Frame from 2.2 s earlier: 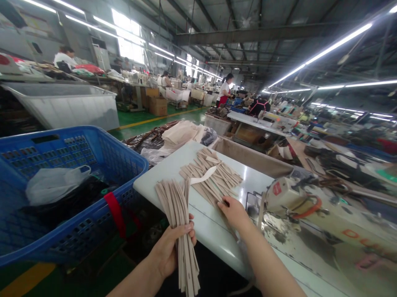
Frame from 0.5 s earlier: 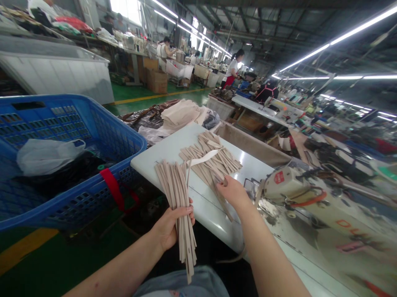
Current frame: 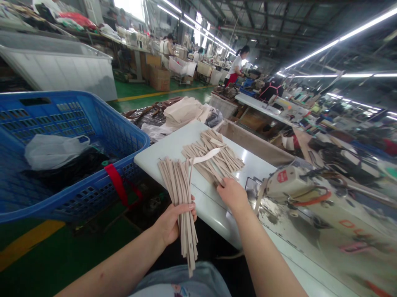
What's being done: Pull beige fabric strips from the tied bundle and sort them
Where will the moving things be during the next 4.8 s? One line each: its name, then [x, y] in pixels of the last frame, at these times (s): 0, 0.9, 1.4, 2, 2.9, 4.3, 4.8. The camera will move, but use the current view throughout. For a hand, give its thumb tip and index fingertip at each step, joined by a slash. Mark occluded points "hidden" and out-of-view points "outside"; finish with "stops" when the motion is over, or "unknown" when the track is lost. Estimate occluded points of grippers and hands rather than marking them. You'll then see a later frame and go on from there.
right hand: [223, 184]/[222, 185] [217, 188]/[219, 188] [218, 190]/[216, 189] [214, 194]/[213, 189] [213, 189]/[219, 182] [215, 185]/[228, 176] [214, 184]/[223, 179]

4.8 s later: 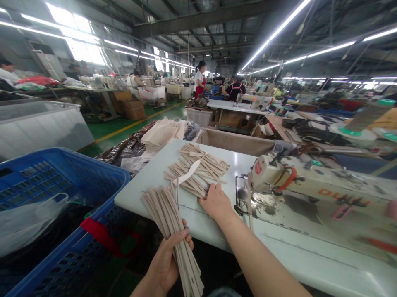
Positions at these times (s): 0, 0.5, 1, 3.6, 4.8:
bundle of long beige fabric strips: [177, 239] [177, 240] [176, 237] [323, 264] [331, 227]
left hand: [187, 231]/[184, 222] [187, 230]/[184, 222] [186, 227]/[182, 217] outside/[320, 250] [323, 241]/[308, 218]
right hand: [202, 198]/[210, 188] [201, 198]/[203, 189] [203, 194]/[202, 189] outside [324, 228]/[344, 239]

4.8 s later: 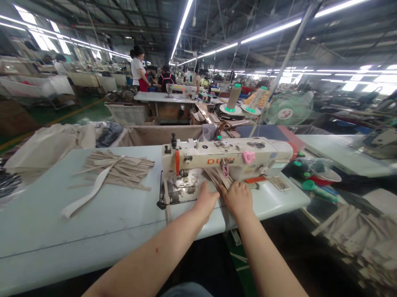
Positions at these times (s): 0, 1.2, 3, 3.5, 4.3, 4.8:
bundle of long beige fabric strips: [222, 183] [205, 198] stops
bundle of beige fabric strips: [117, 170] [110, 169] [101, 208] [117, 190] [126, 184] [120, 208]
wide cream fabric tie strip: [94, 190] [94, 190] outside outside hidden hidden
left hand: [218, 196]/[210, 183] [87, 213]/[87, 190] outside outside [116, 250]/[121, 222] outside
right hand: [221, 185]/[233, 186] [123, 189]/[132, 159] [134, 205]/[131, 198] [134, 201]/[137, 193] [131, 203]/[135, 194] [114, 227]/[115, 227]

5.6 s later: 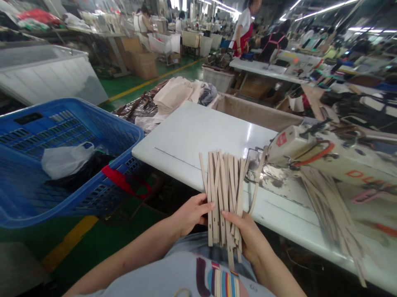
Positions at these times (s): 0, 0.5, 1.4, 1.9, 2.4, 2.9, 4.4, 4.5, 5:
left hand: [218, 202]/[218, 202] [212, 198]/[214, 200] [220, 206]/[214, 207] [220, 207]/[215, 206] [217, 205]/[213, 210] [215, 208]/[215, 206] [218, 207]/[216, 206] [216, 207]/[215, 206] [221, 209]/[220, 205]

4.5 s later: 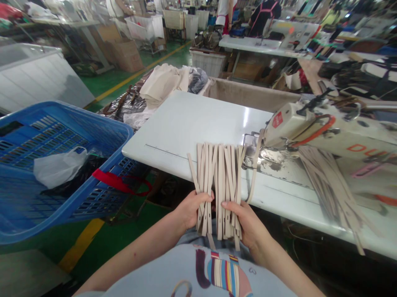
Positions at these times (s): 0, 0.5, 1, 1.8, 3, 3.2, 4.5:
left hand: [214, 199]/[213, 197] [219, 200]/[219, 196] [221, 199]/[216, 199] [215, 200]/[216, 197] [221, 201]/[219, 198] stops

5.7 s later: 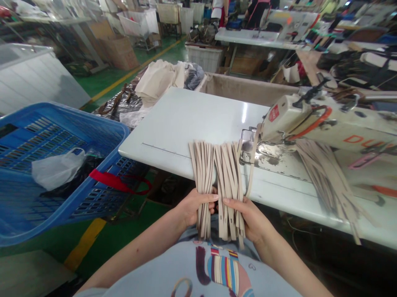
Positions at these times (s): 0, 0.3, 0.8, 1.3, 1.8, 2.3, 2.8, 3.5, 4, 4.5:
bundle of beige fabric strips: [218, 191] [219, 190] [219, 190] [219, 191] [219, 191] [219, 191] [220, 191] [219, 191] [220, 191] [211, 176]
left hand: [219, 197]/[216, 195] [219, 195]/[214, 197] [220, 198]/[220, 192] [214, 199]/[217, 195] [218, 200]/[218, 198] [219, 200]/[220, 197] [219, 202]/[219, 195] [224, 199]/[224, 198] [220, 201]/[221, 194] [208, 187]/[208, 176]
right hand: [223, 200]/[218, 193] [222, 202]/[219, 197] [223, 202]/[221, 196] [222, 202]/[220, 195] [224, 203]/[222, 198] [224, 199]/[222, 198] [225, 200]/[220, 193] [221, 200]/[224, 201] [227, 197]/[225, 197] [227, 171]/[227, 168]

